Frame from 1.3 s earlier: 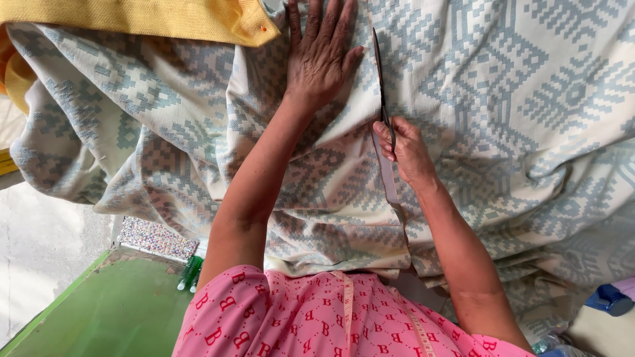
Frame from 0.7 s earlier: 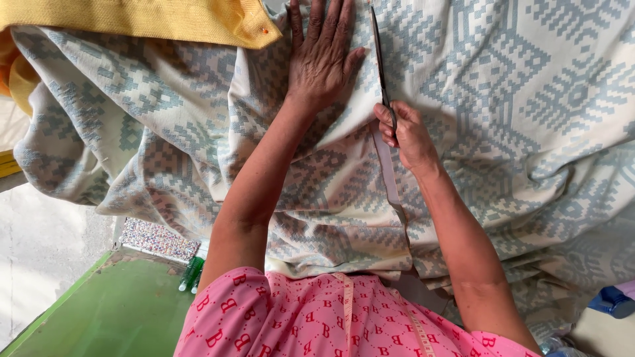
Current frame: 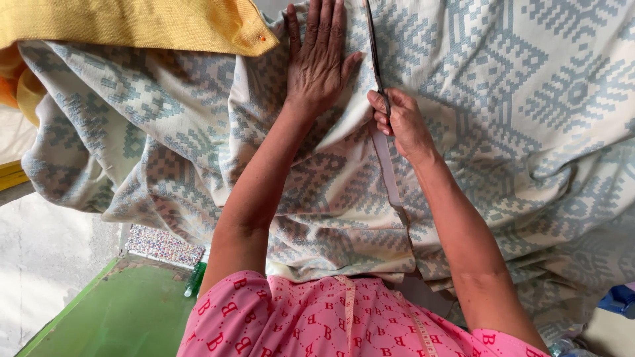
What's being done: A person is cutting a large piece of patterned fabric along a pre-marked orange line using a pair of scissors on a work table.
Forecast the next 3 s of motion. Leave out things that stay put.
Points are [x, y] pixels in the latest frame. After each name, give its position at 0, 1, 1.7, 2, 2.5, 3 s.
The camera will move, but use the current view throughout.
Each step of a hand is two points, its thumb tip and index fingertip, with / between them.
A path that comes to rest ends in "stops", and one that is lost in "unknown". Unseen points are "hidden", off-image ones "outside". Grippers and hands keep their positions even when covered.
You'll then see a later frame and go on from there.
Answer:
dark metal scissors: [377, 69] [376, 52] [380, 30] [381, 35] [379, 27] [379, 20]
left hand: [364, 51]/[342, 1] [357, 40]/outside outside stops
right hand: [370, 96]/[383, 109] [367, 78]/[375, 89] [377, 58]/[386, 76] [374, 71]/[387, 83] [370, 57]/[383, 73] [370, 49]/[374, 63]

